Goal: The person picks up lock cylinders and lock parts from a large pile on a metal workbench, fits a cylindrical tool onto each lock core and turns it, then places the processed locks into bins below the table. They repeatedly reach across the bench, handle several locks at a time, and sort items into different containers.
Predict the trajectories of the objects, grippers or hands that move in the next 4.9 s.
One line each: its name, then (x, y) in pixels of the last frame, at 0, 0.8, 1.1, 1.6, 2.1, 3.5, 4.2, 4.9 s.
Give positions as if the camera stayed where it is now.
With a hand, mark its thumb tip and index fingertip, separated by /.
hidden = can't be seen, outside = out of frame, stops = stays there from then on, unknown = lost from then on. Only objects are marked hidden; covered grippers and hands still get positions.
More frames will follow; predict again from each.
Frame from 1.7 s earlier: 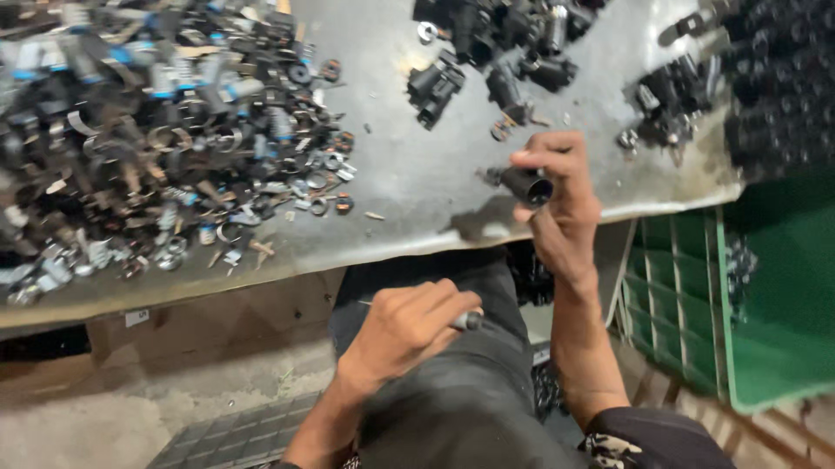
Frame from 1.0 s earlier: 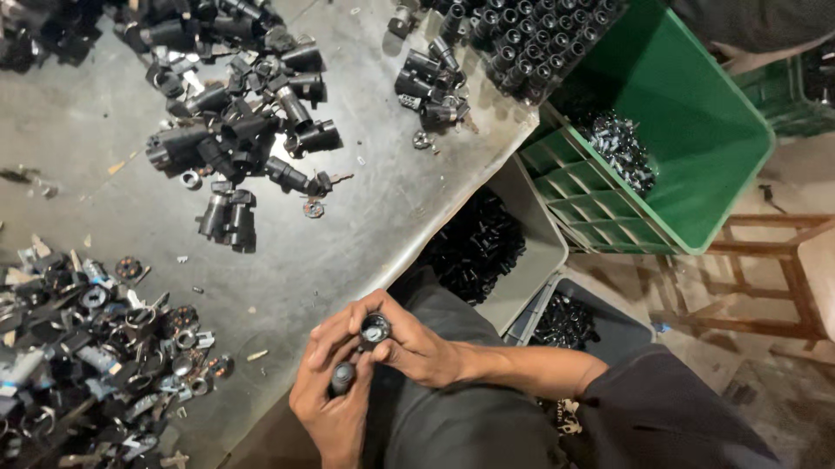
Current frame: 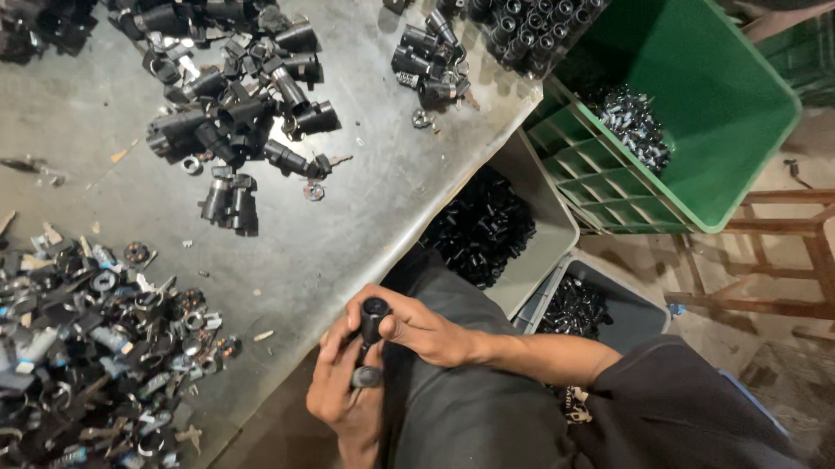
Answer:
grey-handled pick tool: (365, 377) outside outside (309, 435) (331, 420) (318, 458) (352, 365) (399, 345)
black ignition lock housing: (373, 317) (442, 380) (434, 386) (425, 371) (430, 368) (456, 337) (514, 235) hidden
left hand: (375, 345)/(358, 333) outside outside outside/(351, 427) (297, 457)/(372, 414) outside/(370, 422) (342, 374)/(382, 375) (419, 330)/(417, 339)
right hand: (390, 325)/(352, 330) (442, 400)/(403, 364) (434, 403)/(401, 374) (423, 385)/(400, 366) (429, 385)/(408, 361) (466, 352)/(441, 327) (523, 230)/(503, 222) (510, 239)/(495, 223)

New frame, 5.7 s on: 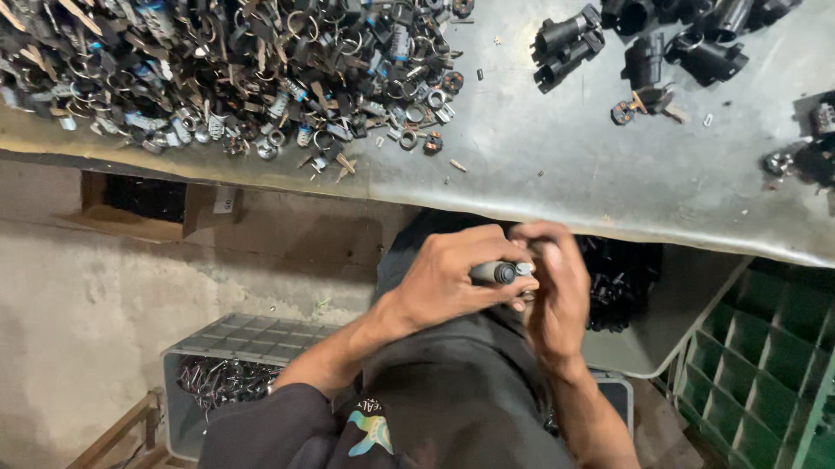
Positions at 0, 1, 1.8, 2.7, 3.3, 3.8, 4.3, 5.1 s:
grey-handled pick tool: (491, 274) (372, 195) (463, 267) (487, 258) (493, 262) (509, 254) (483, 278) outside
black ignition lock housing: (569, 61) (545, 55) (599, 203) (537, 319) (539, 328) (519, 359) (568, 272) (600, 223)
metal lock core with key: hidden hidden hidden hidden hidden hidden (531, 277) outside
left hand: (527, 285)/(527, 257) (405, 163)/(404, 161) (501, 266)/(501, 265) (460, 250)/(498, 289) (471, 251)/(502, 295) (513, 237)/(506, 287) (522, 281)/(508, 263) outside
right hand: (547, 252)/(527, 232) (521, 66)/(527, 16) (591, 209)/(603, 169) (531, 322)/(526, 302) (525, 323)/(521, 318) (520, 360)/(515, 333) (583, 285)/(565, 248) (638, 242)/(605, 197)

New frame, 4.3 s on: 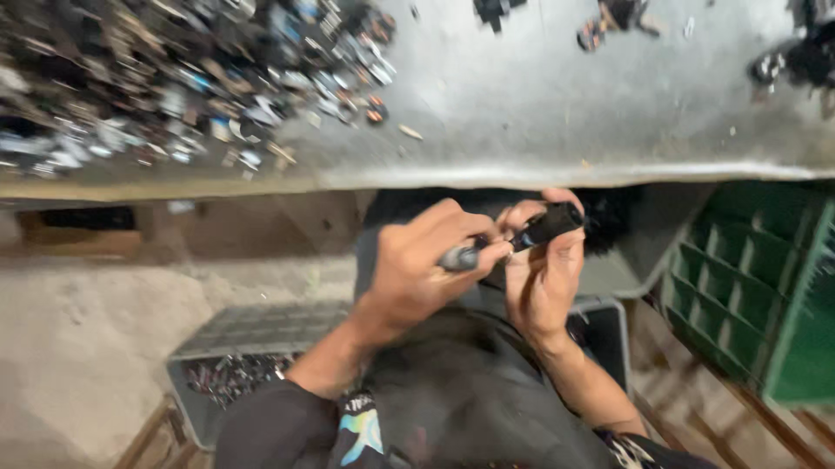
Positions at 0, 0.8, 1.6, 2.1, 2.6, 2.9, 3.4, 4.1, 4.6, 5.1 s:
grey-handled pick tool: (459, 258) outside (390, 195) (408, 202) (411, 229) (429, 225) (436, 236) (463, 256) (447, 264) (512, 263)
black ignition lock housing: (551, 224) (583, 173) (618, 239) hidden hidden hidden hidden hidden hidden hidden
metal lock core with key: (511, 244) outside hidden hidden hidden hidden hidden hidden hidden hidden
small round contact plate: (590, 38) (590, 38) (590, 38) (590, 38) (597, 70) (705, 58) (754, 35) stops
black ignition lock with key: (621, 10) (621, 10) (621, 10) (621, 10) (621, 10) (621, 10) (602, 12) (566, 227) (601, 269) (629, 310)
left hand: (502, 253)/(484, 237) outside (429, 164)/(411, 165) (444, 175)/(432, 172) (443, 204)/(429, 202) (458, 202)/(442, 198) (464, 211)/(452, 204) (511, 231)/(502, 222) (491, 242)/(478, 237) (534, 248)/(532, 237)
right hand: (567, 242)/(543, 201) (623, 192)/(581, 141) (606, 234)/(619, 222) (614, 219)/(623, 199) (567, 84)/(598, 52) (671, 77)/(724, 31) (564, 31)/outside (553, 233)/(538, 185) (580, 281)/(591, 266) (612, 297)/(623, 293)

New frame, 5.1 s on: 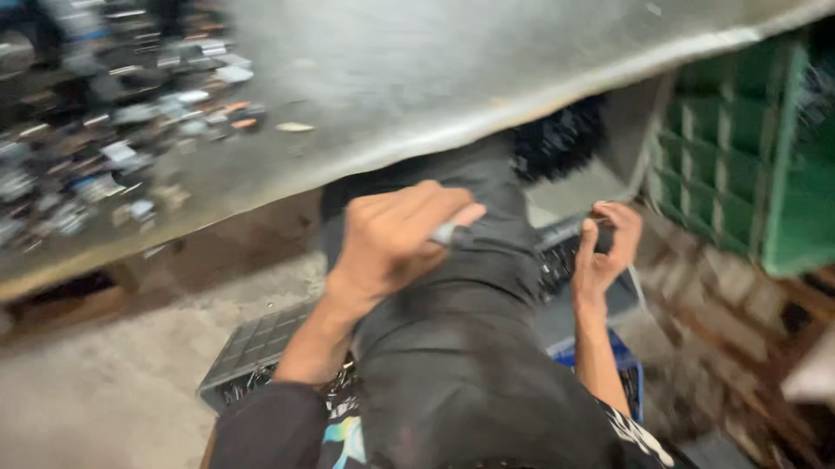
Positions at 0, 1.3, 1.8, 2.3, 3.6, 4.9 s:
grey-handled pick tool: (450, 236) (435, 235) (396, 258) (412, 253) (412, 240) (397, 238)
left hand: (470, 213)/(462, 202) (459, 215)/(445, 207) (424, 237)/(410, 232) (437, 233)/(424, 224) (437, 223)/(419, 217) (421, 221)/(406, 216)
right hand: (586, 221)/(597, 214) (602, 213)/(637, 195) outside outside outside outside

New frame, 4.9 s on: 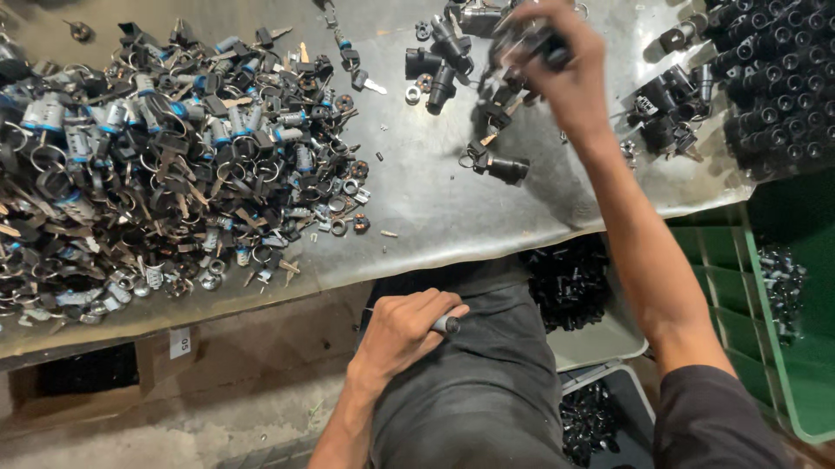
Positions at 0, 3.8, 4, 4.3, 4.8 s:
grey-handled pick tool: (445, 324) (443, 305) (435, 312) (422, 314) (452, 332)
bunch of black locks with keys: hidden hidden outside outside (706, 289)
left hand: (465, 312)/(453, 307) (459, 296)/(450, 289) (449, 302)/(440, 295) (424, 311)/(425, 300) (473, 327)/(467, 316)

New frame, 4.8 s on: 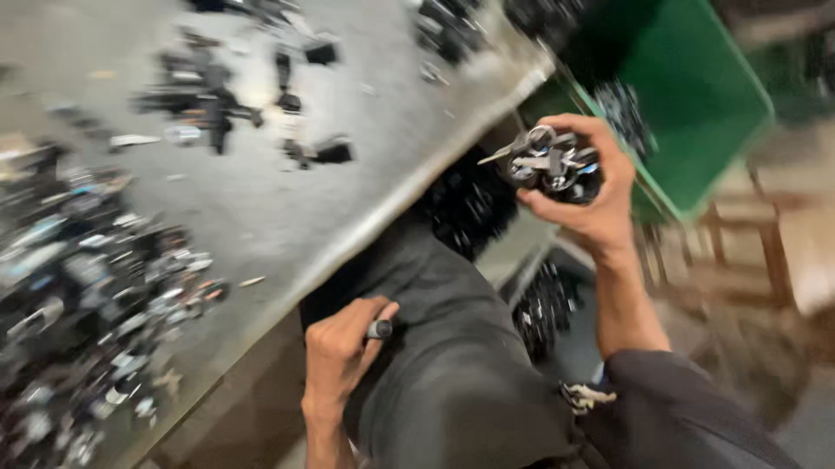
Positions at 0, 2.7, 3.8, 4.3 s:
grey-handled pick tool: (378, 328) (375, 314) (407, 331) (414, 331)
handful of black locks: hidden outside (147, 49) (147, 49)
short black lock housing: hidden hidden (231, 183) (271, 225)
left hand: (394, 311)/(384, 306) (383, 298)/(372, 301) (413, 321)/(401, 320) (426, 317)/(414, 314)
right hand: (524, 191)/(552, 126) outside (294, 189)/(226, 149) (350, 170)/(335, 121)

